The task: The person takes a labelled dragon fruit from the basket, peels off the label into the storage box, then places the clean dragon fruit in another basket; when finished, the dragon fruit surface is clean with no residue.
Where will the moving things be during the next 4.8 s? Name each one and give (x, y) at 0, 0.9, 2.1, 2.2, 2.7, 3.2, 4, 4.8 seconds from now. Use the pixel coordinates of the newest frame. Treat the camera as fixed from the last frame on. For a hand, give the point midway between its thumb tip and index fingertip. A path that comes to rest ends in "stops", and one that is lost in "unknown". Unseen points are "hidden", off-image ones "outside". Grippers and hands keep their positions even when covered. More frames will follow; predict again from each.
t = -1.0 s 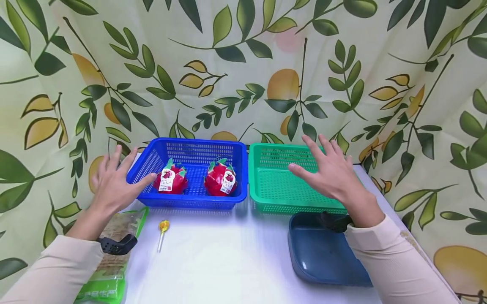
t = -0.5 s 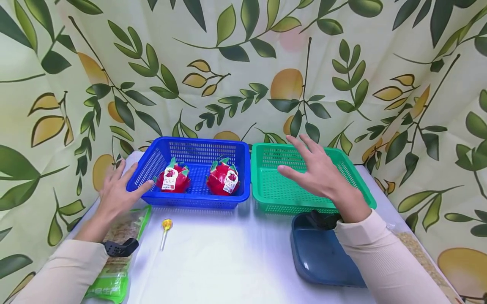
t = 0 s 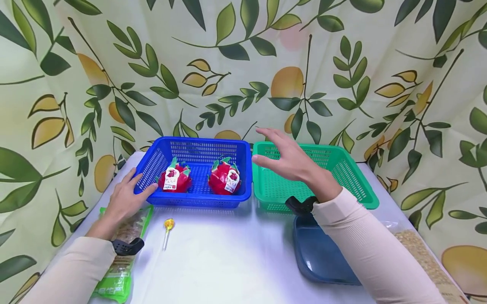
red dragon fruit: (224, 179) (224, 179) (221, 181) (219, 182) (220, 182) (216, 182) (225, 166) (228, 188)
white fruit label: (232, 180) (232, 180) (230, 183) (228, 184) (229, 184) (229, 184) (226, 157) (246, 180)
right hand: (256, 143) (198, 154) (212, 168) (210, 170) (218, 176) (216, 180) (221, 162) (234, 182)

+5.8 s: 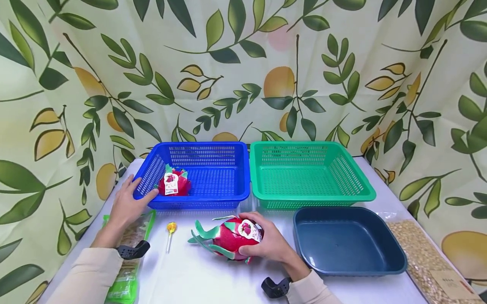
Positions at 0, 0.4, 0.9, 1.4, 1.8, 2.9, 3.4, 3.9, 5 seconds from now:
white fruit label: (249, 230) (250, 231) (249, 230) (248, 230) (246, 230) (247, 232) (248, 233) (254, 229) (310, 225)
left hand: (145, 183) (176, 195) (224, 227) (239, 240) stops
right hand: (239, 234) (242, 232) (242, 232) (242, 231) (238, 230) (240, 230) (243, 229) (252, 225) (309, 219)

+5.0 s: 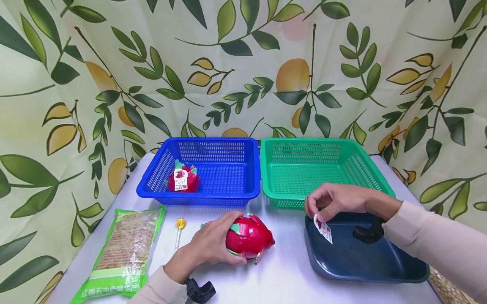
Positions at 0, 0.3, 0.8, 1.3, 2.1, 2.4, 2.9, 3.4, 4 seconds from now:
white fruit label: (323, 228) (332, 241) (321, 242) stops
right hand: (321, 222) (334, 235) (327, 241) (318, 240) (330, 229) (354, 199) (383, 187) (376, 194) (376, 194)

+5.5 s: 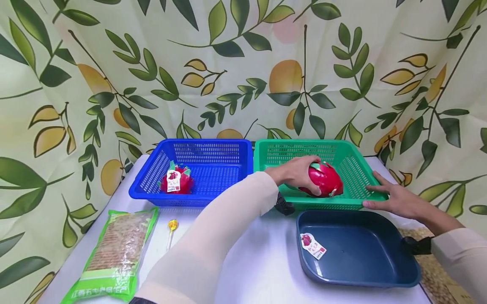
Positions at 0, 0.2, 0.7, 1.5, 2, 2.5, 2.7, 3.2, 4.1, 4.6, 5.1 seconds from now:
red dragon fruit: (322, 180) (325, 183) (332, 186) (340, 184) stops
left hand: (325, 179) (328, 180) (334, 183) (334, 178) (339, 174) (285, 149) (247, 147) (164, 154) (145, 176) (148, 180) unknown

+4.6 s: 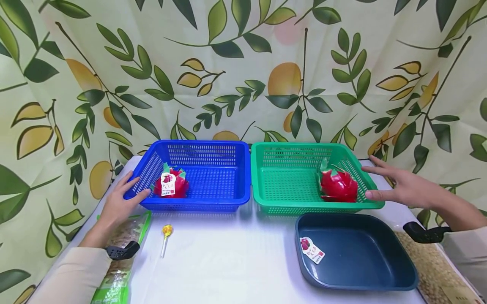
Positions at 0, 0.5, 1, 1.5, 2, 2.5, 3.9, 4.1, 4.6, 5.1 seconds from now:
red dragon fruit: (172, 184) (172, 184) (172, 184) (172, 184) (172, 184) (172, 184) (186, 182) (189, 181) stops
right hand: (370, 182) (330, 167) (282, 154) (234, 149) (191, 155) (176, 174) (181, 181) (187, 181) (186, 183) (192, 182)

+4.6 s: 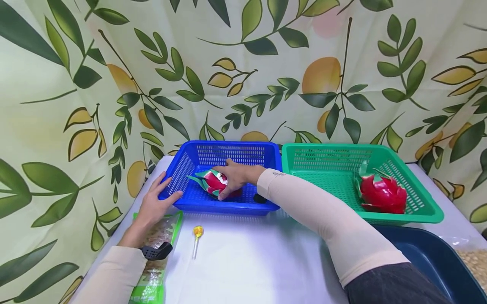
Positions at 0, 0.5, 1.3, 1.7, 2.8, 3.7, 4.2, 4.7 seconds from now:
red dragon fruit: (221, 183) (220, 184) (230, 170) (240, 166) (255, 247) (259, 252) stops
right hand: (215, 184) (221, 184) (229, 171) (244, 166) (269, 245) (272, 253) stops

